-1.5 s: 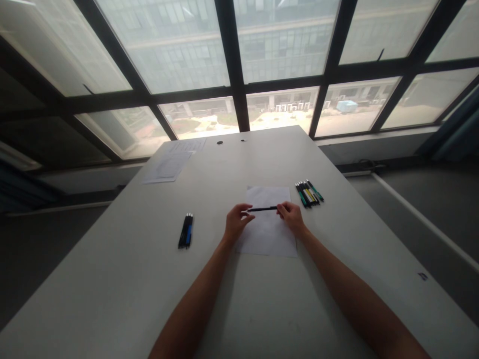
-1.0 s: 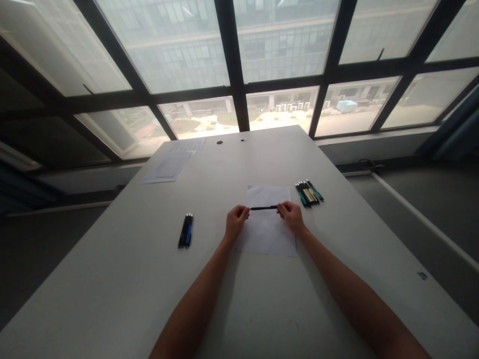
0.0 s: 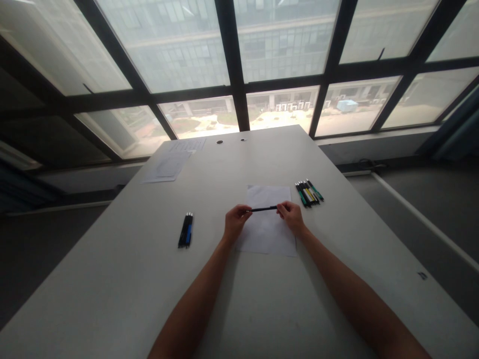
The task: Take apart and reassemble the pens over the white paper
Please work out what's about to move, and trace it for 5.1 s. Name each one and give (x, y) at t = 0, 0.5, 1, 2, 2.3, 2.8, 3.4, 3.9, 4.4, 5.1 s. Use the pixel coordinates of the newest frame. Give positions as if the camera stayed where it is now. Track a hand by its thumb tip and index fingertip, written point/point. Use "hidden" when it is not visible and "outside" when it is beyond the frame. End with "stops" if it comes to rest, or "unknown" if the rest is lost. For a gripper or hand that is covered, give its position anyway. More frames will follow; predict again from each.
black pen: (264, 208) (264, 208) (265, 208) (265, 207) (265, 207) (265, 207) (265, 208) (265, 208) (266, 208) (284, 208)
right hand: (277, 204)/(278, 212) (278, 204)/(279, 212) (278, 204)/(278, 211) (278, 204)/(279, 210) (278, 204)/(278, 211) (278, 204)/(279, 211) (278, 204)/(279, 210) (278, 204)/(279, 210) (280, 202)/(280, 210) (295, 194)/(293, 198)

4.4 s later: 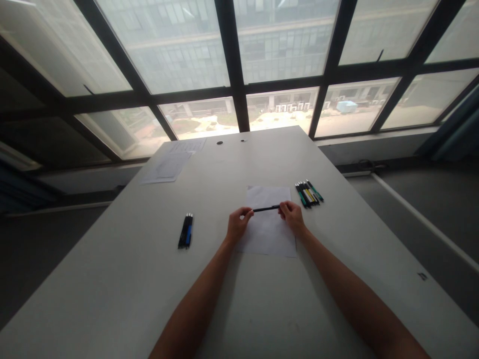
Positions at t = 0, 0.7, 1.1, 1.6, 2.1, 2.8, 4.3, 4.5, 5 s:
black pen: (266, 208) (285, 209) (288, 217) (289, 219) (292, 209) (292, 203) (285, 209) (287, 213) (282, 209)
white sheet of paper: (268, 220) (267, 225) (265, 227) (265, 227) (265, 227) (269, 230) stops
left hand: (253, 212)/(253, 213) (248, 208)/(250, 209) (249, 210)/(252, 211) (251, 211)/(254, 212) (252, 212)/(255, 213) (255, 222)/(260, 218) (254, 219)/(257, 217) (255, 219)/(257, 216) (272, 233)/(275, 221)
right hand: (280, 203)/(280, 211) (295, 195)/(293, 199) (295, 196)/(292, 201) (296, 199)/(295, 204) (299, 195)/(287, 201) (286, 200)/(285, 199) (274, 207)/(276, 210) (280, 207)/(277, 203) (276, 216)/(276, 200)

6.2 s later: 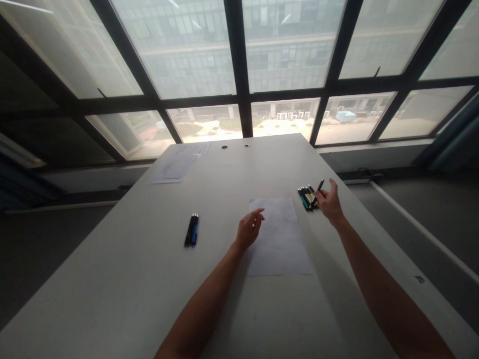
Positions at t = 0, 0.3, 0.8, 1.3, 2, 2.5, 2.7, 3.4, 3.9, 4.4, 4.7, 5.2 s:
black pen: (318, 191) (329, 193) (322, 195) stops
black pen: (189, 230) (189, 230) (189, 230) (189, 230) (189, 230) (189, 230) (189, 230) (189, 231) (189, 232) (185, 227) (213, 215) (260, 205)
left hand: (261, 217)/(263, 211) (259, 217)/(262, 210) (259, 218)/(264, 214) (260, 218)/(266, 215) (258, 219)/(261, 215) (252, 217)/(255, 214) (250, 216)/(253, 214) (202, 223)/(204, 219) (188, 228)/(188, 222) (189, 222)/(187, 215) (212, 213)/(208, 209) (257, 206)/(251, 205)
right hand: (316, 191)/(328, 179) (327, 194)/(330, 193) (321, 194)/(322, 194) (321, 196)/(318, 195) (300, 213)/(292, 213) (297, 217)/(291, 218) (296, 218)/(290, 218) (296, 218)/(290, 219) (296, 218)/(291, 219) (296, 218)/(291, 219) (297, 217)/(291, 217) (290, 208)/(288, 207)

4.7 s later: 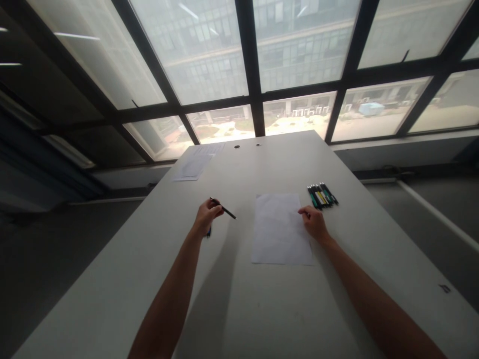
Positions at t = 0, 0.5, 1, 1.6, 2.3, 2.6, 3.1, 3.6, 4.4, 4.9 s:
black pen: (223, 208) (266, 201) (270, 204) (275, 202) (279, 202) stops
left hand: (222, 207)/(219, 203) (264, 202)/(258, 200) (267, 205)/(262, 206) (265, 204)/(264, 202) stops
right hand: (305, 214)/(298, 214) (296, 205)/(295, 204) (285, 204)/(286, 203) (291, 202)/(292, 202) (295, 203)/(295, 202) stops

